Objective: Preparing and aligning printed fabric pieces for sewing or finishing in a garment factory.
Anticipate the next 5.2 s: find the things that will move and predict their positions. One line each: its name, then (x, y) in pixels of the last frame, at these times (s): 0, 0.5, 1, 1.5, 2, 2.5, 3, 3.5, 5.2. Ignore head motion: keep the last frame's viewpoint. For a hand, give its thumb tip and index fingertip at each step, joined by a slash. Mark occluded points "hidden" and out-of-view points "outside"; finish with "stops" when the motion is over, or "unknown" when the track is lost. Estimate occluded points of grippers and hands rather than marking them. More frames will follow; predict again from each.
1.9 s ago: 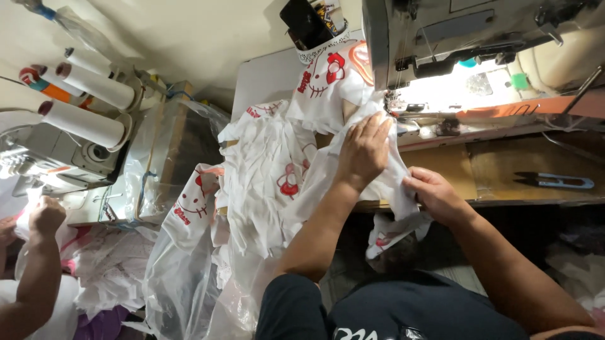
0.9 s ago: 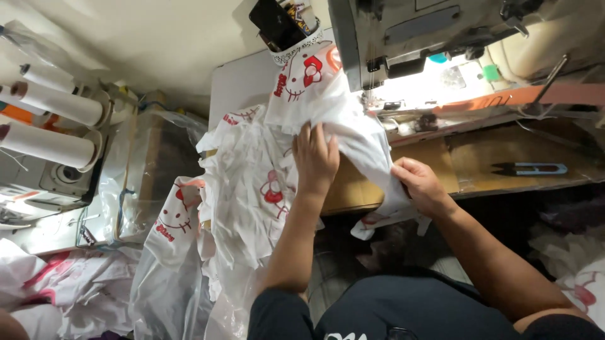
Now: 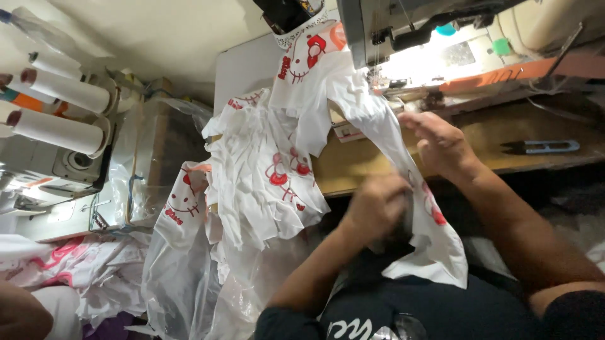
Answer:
white Hello Kitty printed fabric piece: (408, 175) (402, 168) (391, 167) (358, 143) (340, 105) (333, 50) (335, 133) (401, 166) hidden
left hand: (402, 199)/(410, 192) (370, 180)/(377, 179) (367, 184)/(376, 175) (338, 101)/(336, 102) (359, 114)/(358, 94) (333, 68)/(336, 46) (309, 166)/(315, 156) (312, 188)/(310, 185) unknown
right hand: (412, 146)/(401, 118) (473, 163)/(476, 163) (395, 136)/(393, 140) (393, 130)/(390, 137) (396, 139)/(390, 124) (379, 115)/(371, 102) (396, 145)/(383, 137) (460, 162)/(455, 165) outside

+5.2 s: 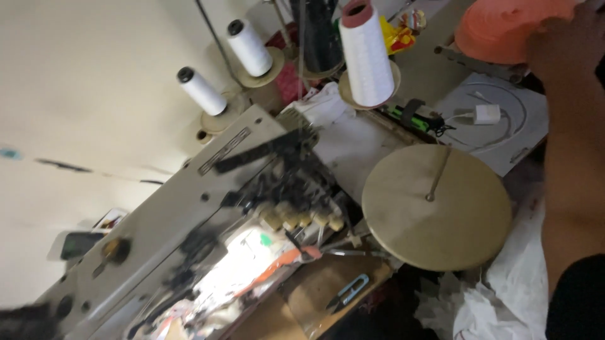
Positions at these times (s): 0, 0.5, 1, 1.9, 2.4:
roll of orange binding tape: (510, 26) (527, 40) (533, 47) (527, 194) (497, 124)
right hand: (545, 23)/(554, 14) (587, 32)/outside (574, 54)/(584, 47) outside (552, 153)/(578, 98)

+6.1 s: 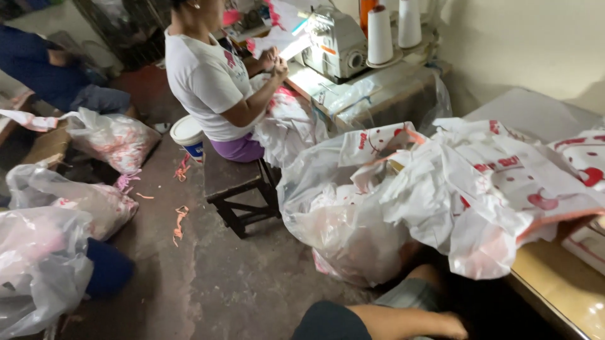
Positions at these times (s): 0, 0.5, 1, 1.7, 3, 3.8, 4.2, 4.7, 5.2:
left hand: (456, 320)/(460, 317) outside outside outside outside outside outside outside outside

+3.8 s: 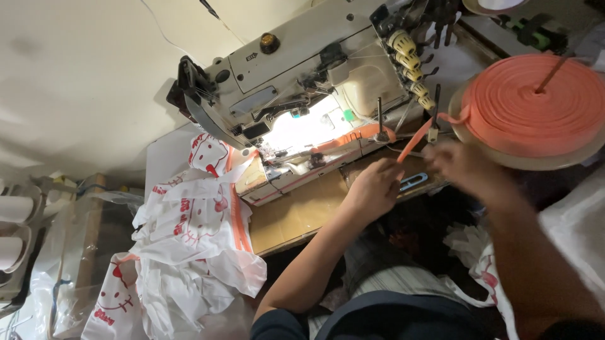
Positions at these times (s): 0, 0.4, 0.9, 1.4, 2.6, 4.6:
left hand: (398, 182)/(404, 175) (403, 156)/(408, 148) (415, 143)/(425, 135) (398, 150)/(407, 148) (378, 170)/(399, 157) (231, 289)/(227, 270)
right hand: (428, 142)/(432, 151) (401, 170)/(394, 175) (418, 181)/(415, 176) (424, 179)/(422, 175) (396, 166)/(396, 166) (411, 155)/(404, 151)

